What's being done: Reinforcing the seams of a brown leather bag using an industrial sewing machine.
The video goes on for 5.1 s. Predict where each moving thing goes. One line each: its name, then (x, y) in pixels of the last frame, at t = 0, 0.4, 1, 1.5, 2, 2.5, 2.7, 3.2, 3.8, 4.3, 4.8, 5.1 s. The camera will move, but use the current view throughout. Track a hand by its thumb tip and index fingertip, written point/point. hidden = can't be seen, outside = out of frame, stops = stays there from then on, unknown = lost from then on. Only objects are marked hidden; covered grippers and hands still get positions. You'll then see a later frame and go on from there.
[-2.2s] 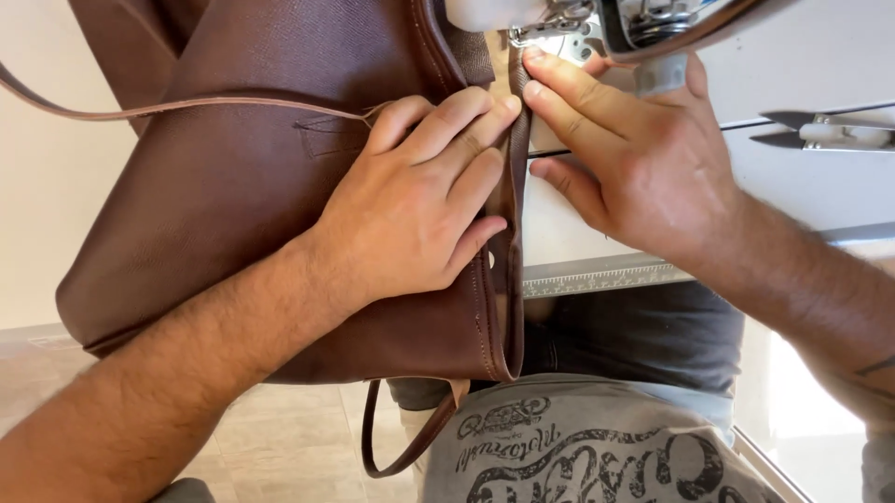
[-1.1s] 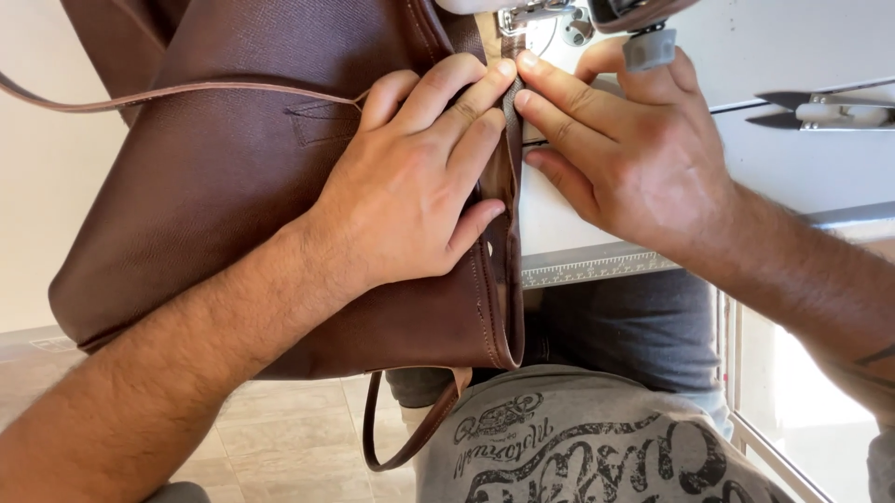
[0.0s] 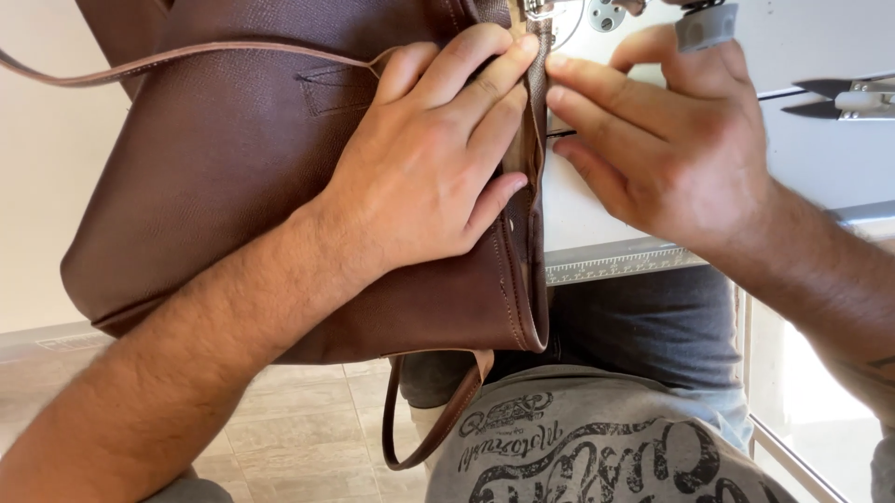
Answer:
brown leather bag: (305, 165) (299, 180) (305, 175) (313, 162) (322, 156) (315, 151) (315, 148) (302, 141) (302, 148) (302, 148) (299, 157) (294, 162)
left hand: (523, 183)/(518, 91) (522, 185)/(527, 167) (520, 166)/(507, 176) (519, 158)/(507, 164) (520, 154)/(506, 153) (517, 136)/(505, 140) (515, 132)/(504, 138) (519, 123)/(500, 110) (533, 152)/(511, 157) (526, 153)/(530, 135) (535, 157)/(511, 180) (517, 167)/(498, 190)
right hand: (548, 132)/(554, 93) (550, 147)/(561, 151) (547, 121)/(548, 133) (541, 125)/(550, 124) (530, 151)/(554, 79) (530, 134)/(549, 69) (533, 126)/(549, 62) (538, 122)/(546, 81) (546, 128)/(560, 133) (544, 125)/(558, 140) (537, 164)/(549, 137) (525, 164)/(545, 135)

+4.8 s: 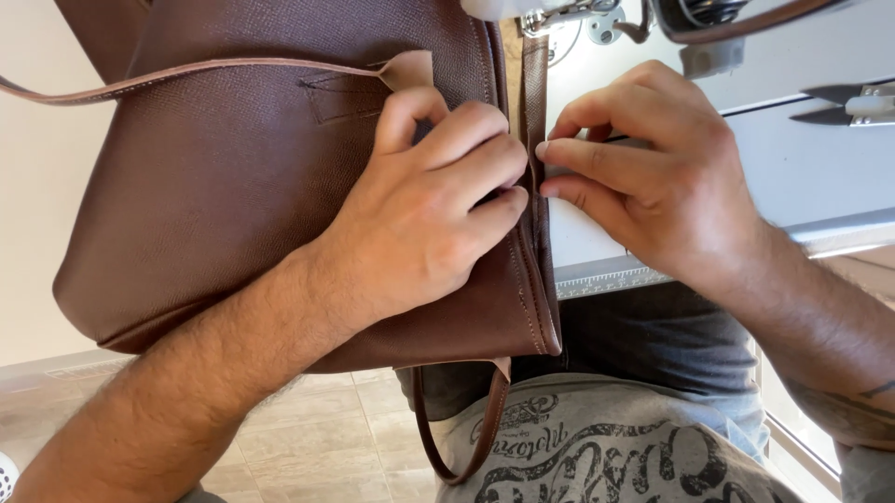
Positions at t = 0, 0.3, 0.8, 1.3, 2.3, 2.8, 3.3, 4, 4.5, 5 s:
brown leather bag: (308, 175) (303, 179) (314, 165) (331, 151) (330, 146) (324, 137) (320, 135) (324, 124) stops
left hand: (529, 171)/(507, 193) (513, 180)/(496, 202) (519, 166)/(511, 171) (521, 175)/(507, 156) (518, 177)/(512, 130) (510, 172)/(512, 117) (511, 169)/(526, 77) (520, 124)/(512, 124) (518, 122)/(508, 135) (520, 114)/(499, 123)
right hand: (533, 177)/(544, 150) (523, 176)/(541, 148) (524, 165)/(541, 146) (549, 145)/(559, 122) (568, 115)/(550, 70) (566, 126)/(553, 86) (562, 126)/(548, 74) (573, 132)/(571, 124) (571, 142)/(563, 104) (567, 129)/(557, 91)

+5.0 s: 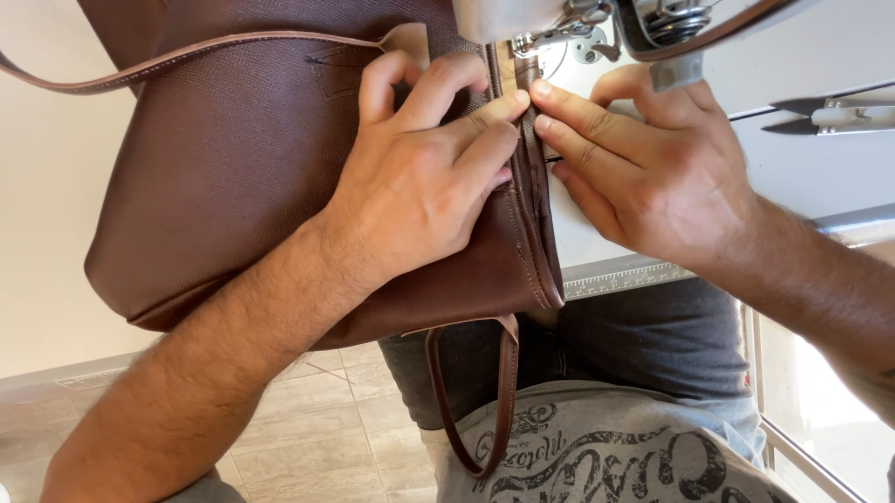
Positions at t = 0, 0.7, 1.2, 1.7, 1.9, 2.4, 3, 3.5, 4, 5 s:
left hand: (510, 140)/(490, 150) (499, 152)/(491, 136) (498, 120)/(482, 133) (501, 119)/(495, 118) (503, 130)/(512, 134) (497, 167)/(500, 164) (503, 173)/(521, 125) (497, 175)/(515, 129) (500, 166)/(514, 120) (501, 148)/(520, 97)
right hand: (555, 153)/(544, 117) (551, 151)/(537, 113) (555, 148)/(535, 105) (552, 147)/(539, 104) (558, 147)/(540, 124) (567, 159)/(545, 146) (556, 148)/(541, 136) (570, 148)/(528, 117) (566, 150)/(525, 112) (570, 152)/(528, 102)

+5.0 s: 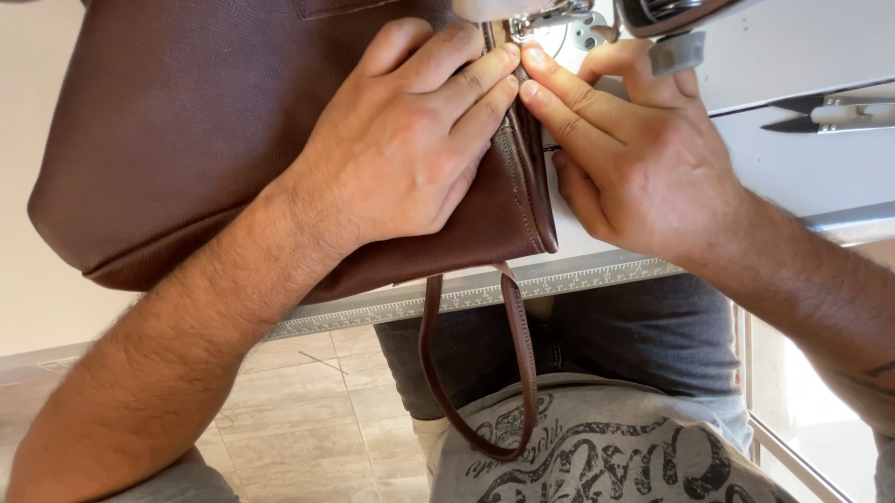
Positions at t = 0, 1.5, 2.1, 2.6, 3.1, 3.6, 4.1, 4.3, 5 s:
brown leather bag: (294, 123) (314, 129) (316, 131) (308, 130) stops
left hand: (495, 131)/(515, 77) (515, 177)/(507, 136) (517, 179)/(510, 131) (514, 174)/(510, 122) (516, 163)/(503, 113) (516, 159)/(501, 107) (514, 155)/(502, 101) (512, 152)/(500, 101) (518, 142)/(501, 89)
right hand: (565, 137)/(523, 83) (560, 130)/(534, 103) (552, 149)/(535, 93) (554, 148)/(531, 82) (555, 144)/(529, 75) (557, 143)/(535, 77) (557, 143)/(533, 96) (555, 139)/(533, 92) (558, 144)/(535, 83)

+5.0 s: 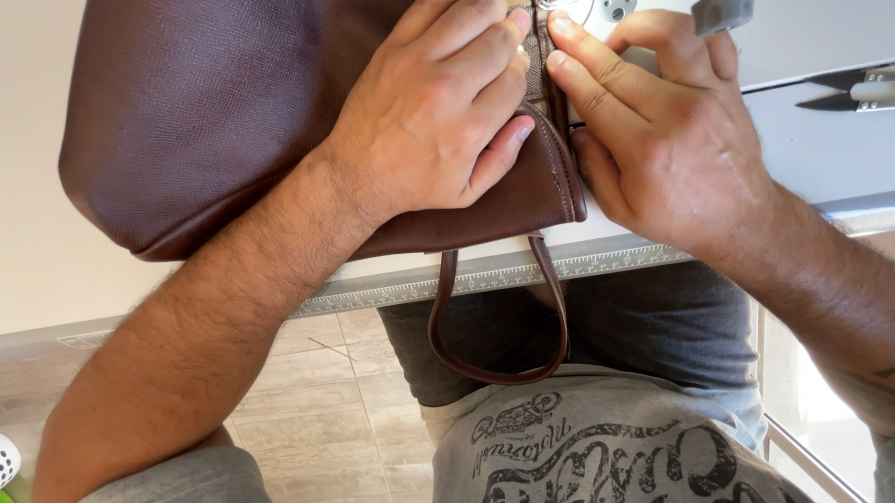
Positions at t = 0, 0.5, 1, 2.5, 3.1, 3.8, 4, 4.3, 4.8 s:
brown leather bag: (316, 105) (319, 106) (325, 110) (298, 102) (283, 102) (280, 99) (281, 98) (281, 94) (286, 93)
left hand: (535, 122)/(519, 66) (535, 118)/(514, 67) (537, 107)/(510, 70) (508, 98)/(486, 57) (506, 88)/(469, 68) (507, 79)/(468, 61) (506, 76)/(468, 57) (507, 69)/(467, 54) (510, 80)/(474, 56)
right hand: (578, 125)/(555, 60) (581, 121)/(556, 52) (582, 102)/(557, 61) (576, 111)/(544, 77) (575, 116)/(539, 72) (639, 105)/(637, 33) (652, 101)/(644, 36) (657, 101)/(653, 29) (644, 98)/(644, 21)

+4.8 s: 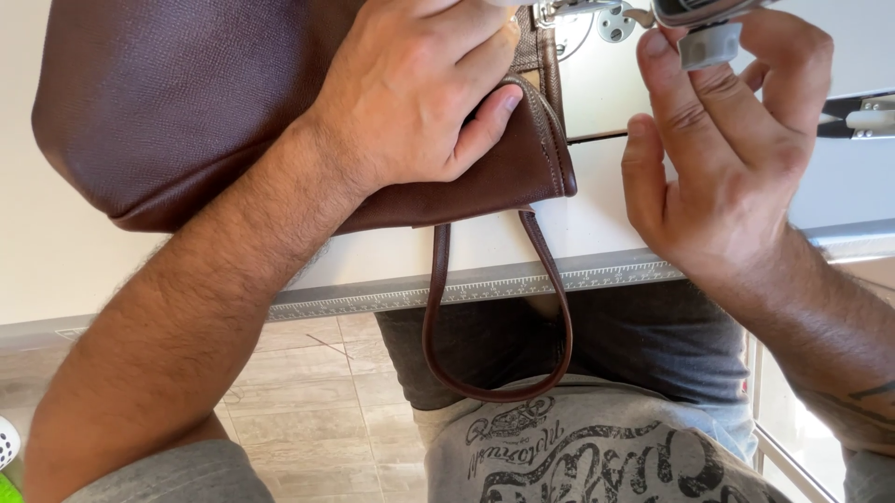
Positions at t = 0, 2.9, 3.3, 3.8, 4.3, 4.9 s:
brown leather bag: (302, 92) (262, 181) (281, 140) (284, 154) (282, 155) (245, 161)
thread snips: (860, 117) (860, 117) (801, 124) (535, 148) (571, 214) (576, 302)
left hand: (519, 86)/(485, 62) (455, 195)/(511, 157) (457, 133)/(467, 149) (471, 112)/(469, 148) (464, 116)/(469, 118) (402, 179)/(471, 153)
right hand: (649, 108)/(652, 35) outside (816, 140)/(825, 111) (542, 167)/(576, 160) (557, 239)/(600, 232) (622, 316)/(583, 337)

